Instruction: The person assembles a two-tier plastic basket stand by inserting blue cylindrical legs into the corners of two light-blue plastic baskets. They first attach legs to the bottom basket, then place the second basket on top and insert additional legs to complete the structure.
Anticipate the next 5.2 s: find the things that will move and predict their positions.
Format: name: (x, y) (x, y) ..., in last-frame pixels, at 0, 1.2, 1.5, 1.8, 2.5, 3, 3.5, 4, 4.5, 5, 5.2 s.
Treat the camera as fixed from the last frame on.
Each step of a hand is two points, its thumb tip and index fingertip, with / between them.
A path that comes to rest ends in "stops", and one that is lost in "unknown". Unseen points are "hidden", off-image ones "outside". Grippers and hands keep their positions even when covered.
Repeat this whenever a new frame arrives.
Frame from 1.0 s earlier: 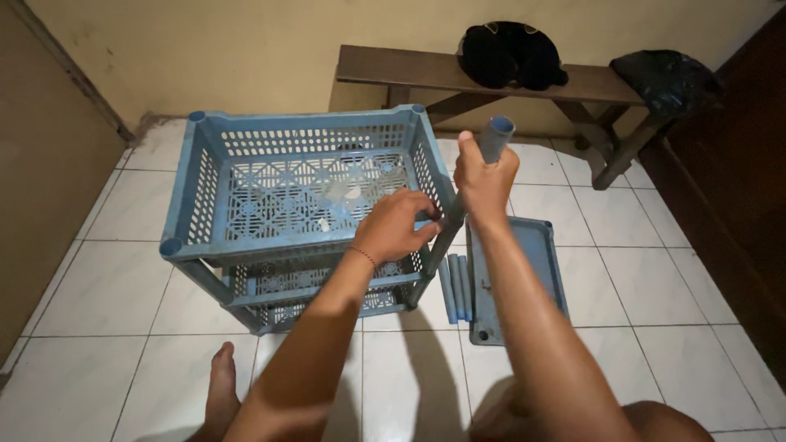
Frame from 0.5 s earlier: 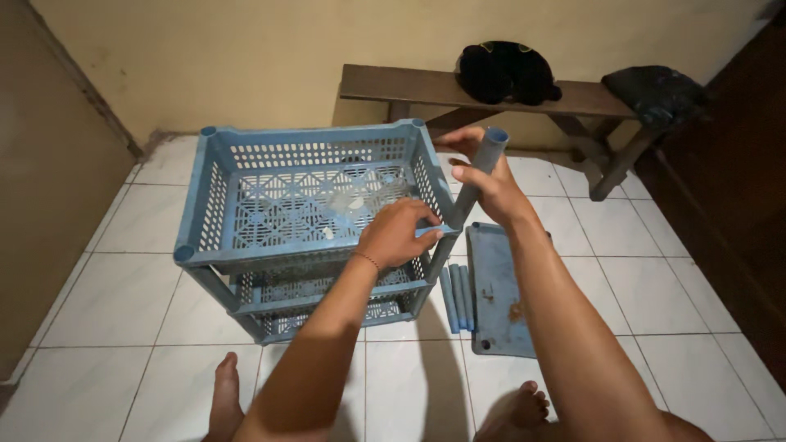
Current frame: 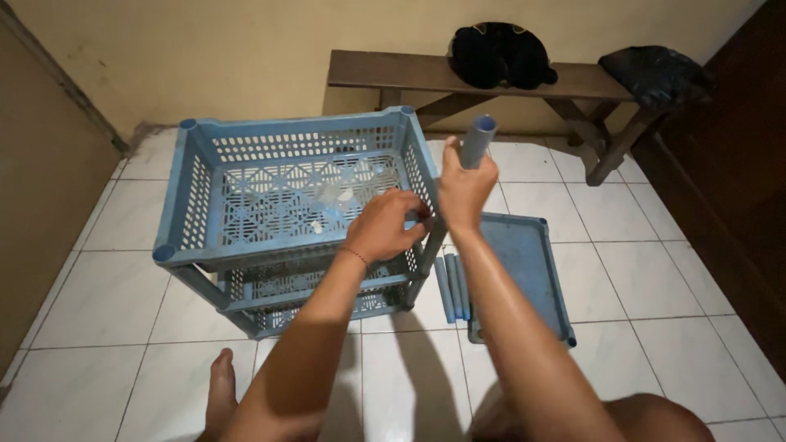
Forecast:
blue cylindrical plastic leg: (465, 166) (459, 169) (457, 170) (458, 172) (459, 170) (461, 168) (457, 172) (458, 171) (453, 173) (453, 172) (453, 179)
left hand: (426, 227)/(424, 220) (424, 229)/(421, 219) (425, 227)/(421, 220) (427, 228)/(420, 219) (427, 229)/(420, 221) (428, 229)/(421, 221) (426, 230)/(417, 222) (426, 231)/(417, 221) (422, 229)/(413, 224) (420, 233)/(412, 223) (418, 244)/(409, 226)
right hand: (447, 142)/(445, 160) (441, 124)/(447, 149) (447, 150)/(444, 135) (440, 145)/(455, 168) (445, 161)/(442, 145) (442, 149)/(458, 171) (439, 156)/(434, 155) (438, 153)/(448, 171) (434, 157)/(435, 158) (438, 151)/(437, 174) (439, 151)/(436, 170)

